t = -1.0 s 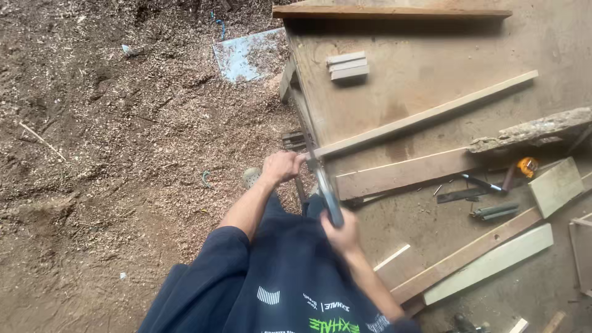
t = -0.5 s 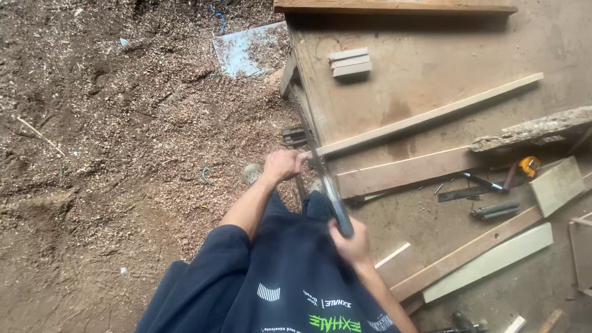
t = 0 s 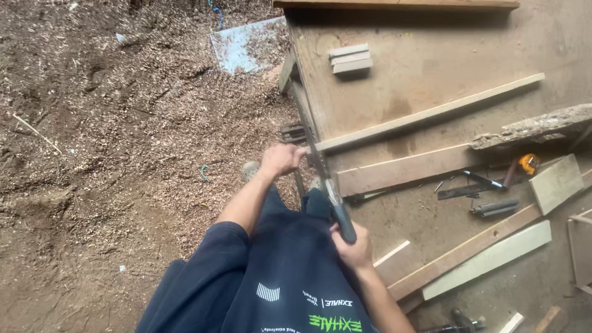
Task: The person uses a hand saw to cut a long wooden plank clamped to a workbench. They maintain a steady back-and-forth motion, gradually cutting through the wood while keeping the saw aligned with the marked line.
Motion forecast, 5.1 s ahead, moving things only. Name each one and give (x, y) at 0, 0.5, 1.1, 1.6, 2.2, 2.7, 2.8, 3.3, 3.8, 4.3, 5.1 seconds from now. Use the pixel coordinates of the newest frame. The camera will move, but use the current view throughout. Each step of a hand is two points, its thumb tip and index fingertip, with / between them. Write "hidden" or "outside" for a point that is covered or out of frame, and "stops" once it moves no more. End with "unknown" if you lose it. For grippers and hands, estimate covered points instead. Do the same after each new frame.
hand saw with dark handle: (323, 171) (325, 173) (326, 181) (328, 179) (326, 177) (323, 165) (325, 176) (322, 172) (322, 172) (321, 165) (306, 130)
long narrow pale wooden plank: (421, 115) (419, 110) (423, 121) (424, 114) (420, 115) (423, 126) (420, 129) (417, 103) (418, 111) (415, 110) (412, 104)
right hand: (334, 230)/(333, 227) (338, 237)/(337, 234) (336, 235)/(334, 232) (338, 242)/(337, 239) (335, 238)/(334, 236) (329, 226)/(329, 224) (335, 237)/(334, 234) (332, 230)/(331, 225) (332, 233)/(330, 231) (332, 225)/(329, 223) (315, 186)/(312, 186)

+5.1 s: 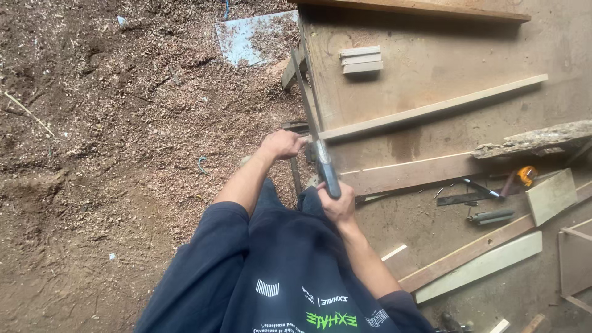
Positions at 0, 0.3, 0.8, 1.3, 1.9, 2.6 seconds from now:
hand saw with dark handle: (316, 130) (315, 123) (314, 122) (324, 171) (319, 139) (330, 177)
long narrow pale wooden plank: (423, 110) (423, 113) (422, 111) (421, 114) (425, 112) (426, 133)
left hand: (305, 139)/(298, 144) (305, 141)/(297, 146) (303, 146)/(293, 143) (296, 141)/(289, 144) (300, 146)/(293, 150) (303, 154)/(297, 152)
right hand: (322, 186)/(319, 186) (326, 171)/(322, 172) (321, 179)/(320, 178) (330, 232)/(329, 229) (328, 196)/(325, 194) (337, 240)/(336, 236)

